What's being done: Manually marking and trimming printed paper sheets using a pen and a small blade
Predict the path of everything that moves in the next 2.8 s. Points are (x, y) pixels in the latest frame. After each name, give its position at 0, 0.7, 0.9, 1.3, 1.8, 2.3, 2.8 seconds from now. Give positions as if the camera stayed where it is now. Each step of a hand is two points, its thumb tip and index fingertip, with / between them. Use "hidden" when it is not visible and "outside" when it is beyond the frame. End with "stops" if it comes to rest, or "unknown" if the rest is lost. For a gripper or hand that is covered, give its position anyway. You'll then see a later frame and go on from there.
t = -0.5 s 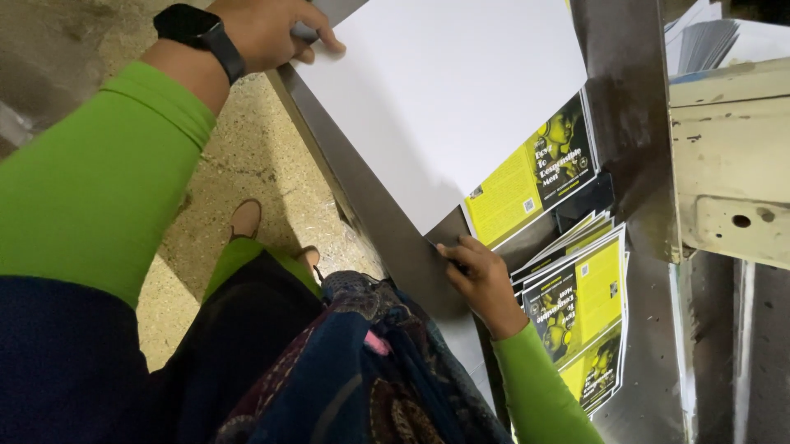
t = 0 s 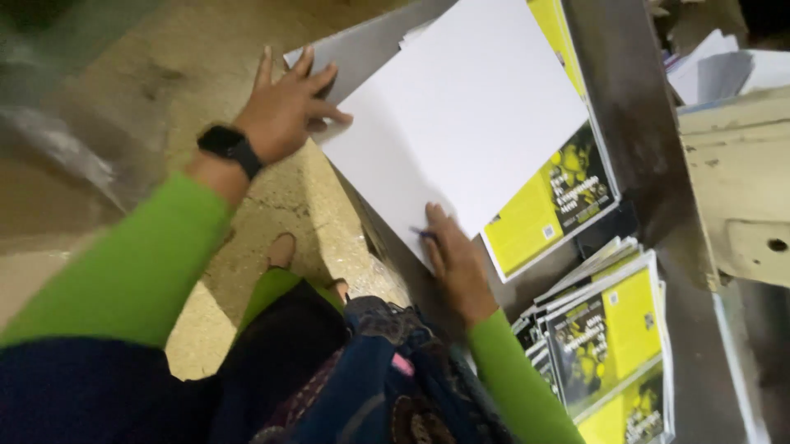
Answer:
blank white paper sheet: (454, 126) (435, 137) (435, 141) (433, 151) (415, 158) (419, 169) (413, 168)
dark blue pen: (426, 234) (412, 241) (415, 240) (415, 241) (385, 254) (383, 258) (398, 286)
left hand: (321, 126)/(349, 120) (362, 211)/(357, 211) (391, 249)/(385, 247) (374, 295)/(383, 261) (386, 285)/(376, 277) (309, 270)/(288, 211) (314, 230)/(310, 222)
right hand: (427, 243)/(430, 208) (410, 249)/(410, 247) (412, 247)/(412, 247) (414, 248)/(413, 244) (385, 263)/(384, 258) (383, 266)/(384, 255) (395, 294)/(391, 285)

